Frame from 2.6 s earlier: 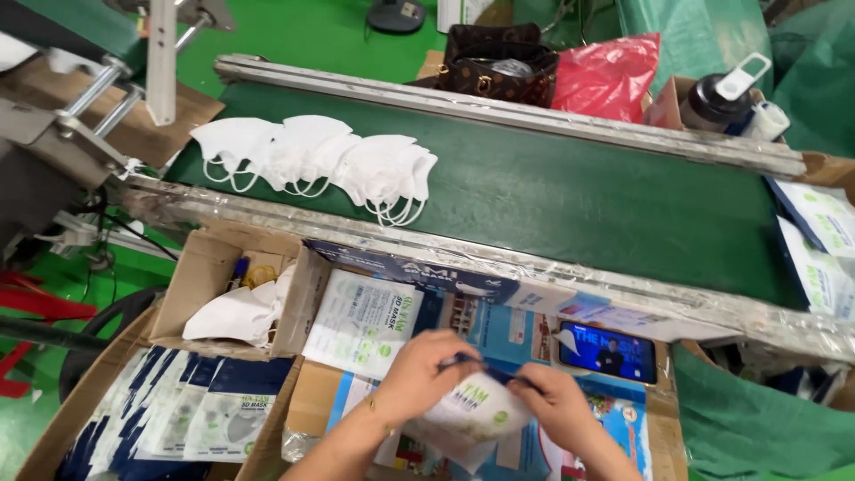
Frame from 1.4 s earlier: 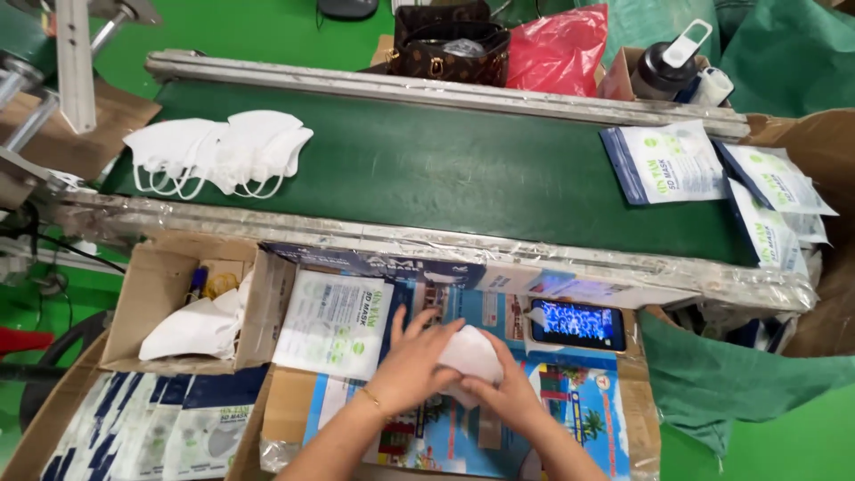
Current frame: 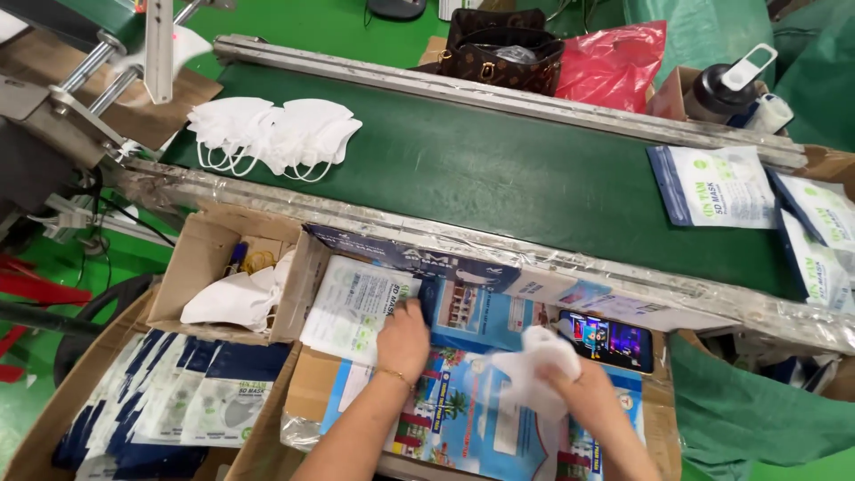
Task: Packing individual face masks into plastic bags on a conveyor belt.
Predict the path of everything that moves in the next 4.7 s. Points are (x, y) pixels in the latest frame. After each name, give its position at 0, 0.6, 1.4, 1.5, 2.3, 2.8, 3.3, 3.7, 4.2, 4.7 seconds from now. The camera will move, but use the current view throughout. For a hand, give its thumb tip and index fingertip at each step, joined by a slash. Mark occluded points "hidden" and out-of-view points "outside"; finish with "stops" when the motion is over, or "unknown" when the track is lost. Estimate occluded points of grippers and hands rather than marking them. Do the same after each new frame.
stack of white face masks: (541, 367) (507, 359) (490, 372) hidden hidden hidden hidden hidden hidden hidden
white and blue plastic mask bag: (362, 311) (440, 336) (458, 401) (456, 426) (583, 289) (786, 243) stops
stack of white face masks: (314, 136) (314, 136) (314, 136) (314, 136) (314, 136) (425, 163) (485, 357) (488, 370) (485, 366) (676, 447)
left hand: (414, 321)/(412, 307) (468, 370)/(460, 367) (471, 372)/(461, 354) (476, 393)/(467, 369) (439, 268)/(437, 257) (406, 191)/(405, 170) (460, 364)/(441, 294) (465, 380)/(483, 343) (468, 380)/(484, 333) (410, 329)/(408, 308)
right hand: (544, 373)/(540, 369) (493, 357)/(499, 350) (500, 392)/(488, 370) (490, 415)/(477, 401) (572, 342)/(555, 343) (570, 358)/(560, 342) (506, 374)/(520, 334) (497, 386)/(504, 337) (476, 389)/(483, 351) (551, 431)/(552, 429)

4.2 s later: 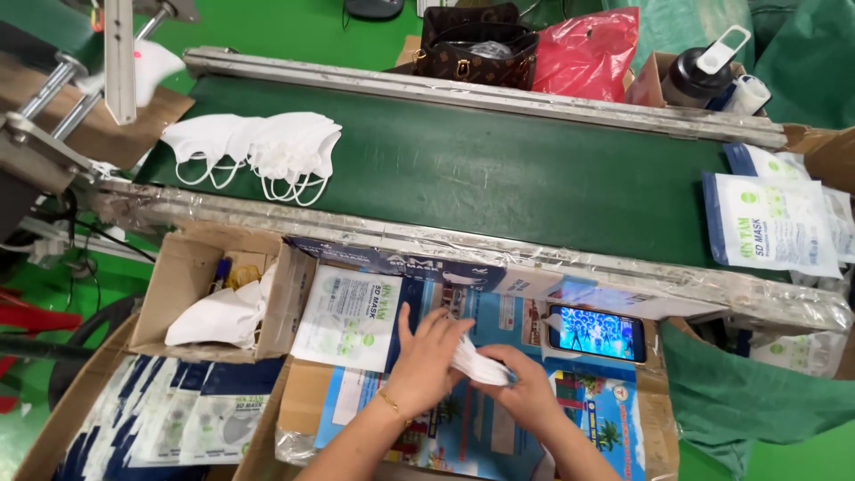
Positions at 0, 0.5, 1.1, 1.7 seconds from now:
stack of white face masks: (478, 362) (671, 431) (454, 446) (462, 348)
white and blue plastic mask bag: (353, 318) (344, 315) (346, 316) (388, 340)
left hand: (464, 376)/(477, 328) (404, 329)/(400, 307) (408, 318)/(397, 318) (453, 358)/(441, 356)
right hand: (472, 384)/(478, 346) (550, 422)/(551, 419) (482, 419)/(479, 402) (473, 359)/(478, 345)

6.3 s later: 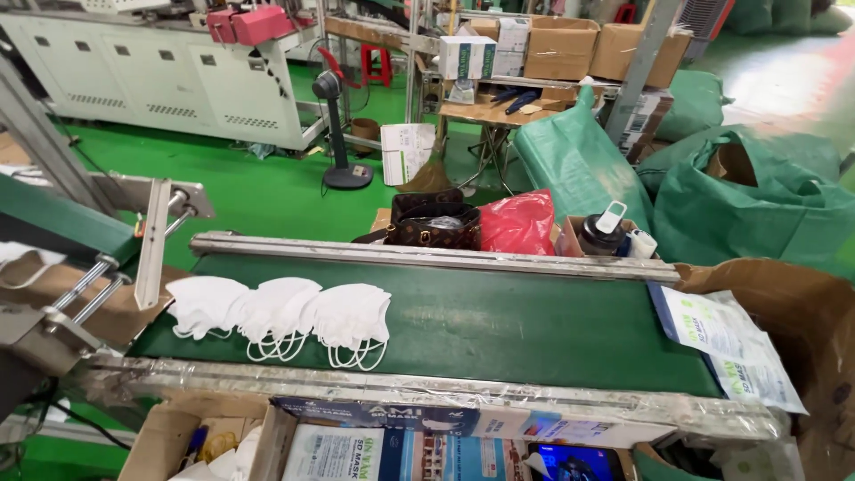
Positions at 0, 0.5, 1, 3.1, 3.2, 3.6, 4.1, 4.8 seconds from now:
stack of white face masks: (347, 317) (347, 317) (347, 317) hidden hidden hidden outside (463, 479)
white and blue plastic mask bag: (339, 454) (339, 454) (339, 454) hidden hidden hidden (354, 452) (394, 479)

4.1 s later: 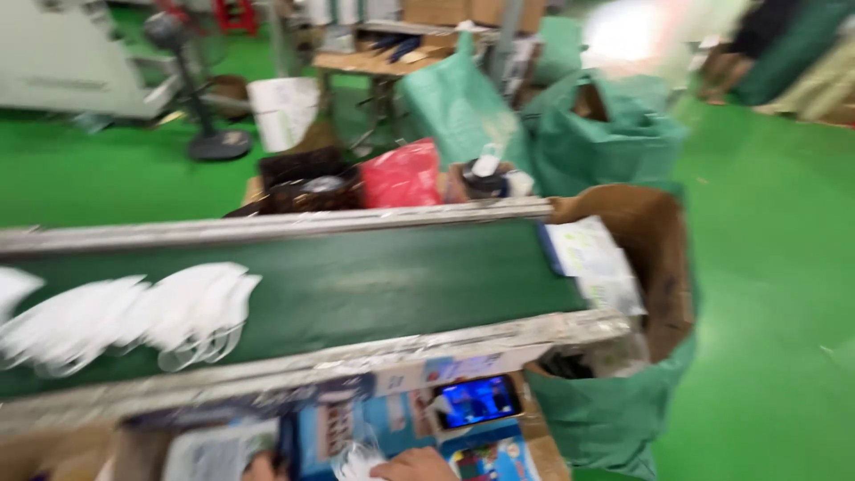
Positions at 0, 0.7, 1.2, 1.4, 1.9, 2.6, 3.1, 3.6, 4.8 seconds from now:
stack of white face masks: (358, 465) (333, 460) (332, 475) outside hidden hidden hidden hidden hidden
white and blue plastic mask bag: (224, 454) outside outside outside outside (430, 283) (499, 237) stops
stack of white face masks: (200, 309) (200, 309) (200, 309) (200, 309) (200, 309) (192, 294) (341, 396) (358, 466) outside
left hand: (304, 461)/(291, 462) outside outside/(304, 479) outside outside (259, 330)/(219, 289) (304, 414)/(317, 391) outside/(338, 440) (279, 464)/(272, 450)
right hand: (394, 477)/(380, 470) (346, 461)/(348, 451) outside outside outside (446, 381)/(424, 380) (395, 393)/(389, 357) outside/(362, 429) (409, 459)/(402, 453)

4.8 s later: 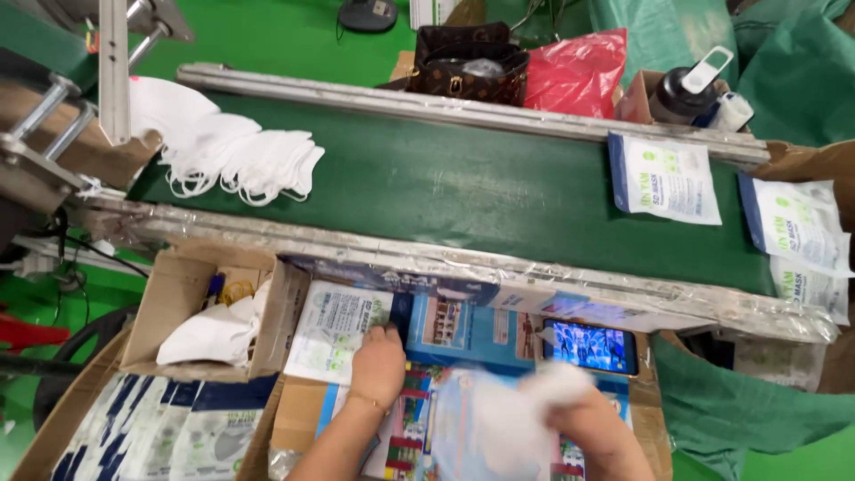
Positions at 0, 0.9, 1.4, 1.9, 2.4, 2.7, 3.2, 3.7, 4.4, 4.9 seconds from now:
stack of white face masks: (514, 414) (463, 372) (452, 383) hidden hidden hidden hidden hidden hidden hidden
white and blue plastic mask bag: (343, 333) (389, 355) (425, 427) (433, 416) (439, 438) (607, 279) (671, 240) stops
stack of white face masks: (274, 164) (274, 164) (274, 164) (274, 164) (274, 164) (274, 164) (459, 279) (461, 382) (624, 456) (486, 391)
left hand: (392, 344)/(389, 330) (432, 379)/(421, 379) (426, 376)/(424, 356) (408, 354)/(408, 357) (433, 391)/(434, 384) (384, 240)/(359, 205) (431, 293)/(436, 261) (454, 416)/(457, 332) (440, 361)/(439, 329) (428, 364)/(424, 343)
right hand: (519, 392)/(513, 383) (457, 362)/(468, 353) (455, 408)/(446, 375) (454, 411)/(443, 393) (466, 410)/(464, 403) (575, 348)/(547, 337) (518, 367)/(519, 336) (463, 413)/(490, 344) (537, 419)/(530, 407) (499, 396)/(499, 386)

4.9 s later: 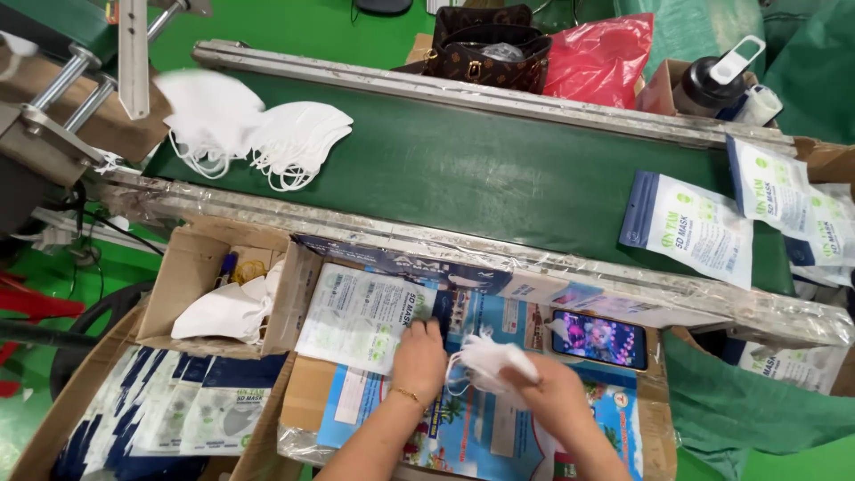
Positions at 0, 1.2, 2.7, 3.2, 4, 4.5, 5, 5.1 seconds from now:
stack of white face masks: (496, 366) (482, 352) hidden hidden hidden hidden hidden hidden
white and blue plastic mask bag: (377, 322) (459, 407) (728, 199) stops
stack of white face masks: (299, 139) (299, 139) (367, 134) (487, 319) (483, 349) (490, 371) (599, 418) (490, 372)
white and blue plastic mask bag: (321, 310) (321, 310) (321, 310) (321, 310) (321, 310) (355, 305) (353, 310) (356, 312)
left hand: (434, 341)/(431, 320) (454, 359)/(447, 340) (401, 179)/(367, 112) (453, 320)/(468, 313) (474, 375)/(482, 326) (415, 337)/(422, 307) (406, 322)/(401, 310) (403, 318)/(395, 305)
right hand: (505, 373)/(506, 363) (488, 388)/(482, 368) (537, 349)/(531, 335) (554, 325)/(518, 298) (470, 368)/(488, 321) (504, 382)/(493, 359) (516, 375)/(510, 368) (512, 361)/(506, 362)

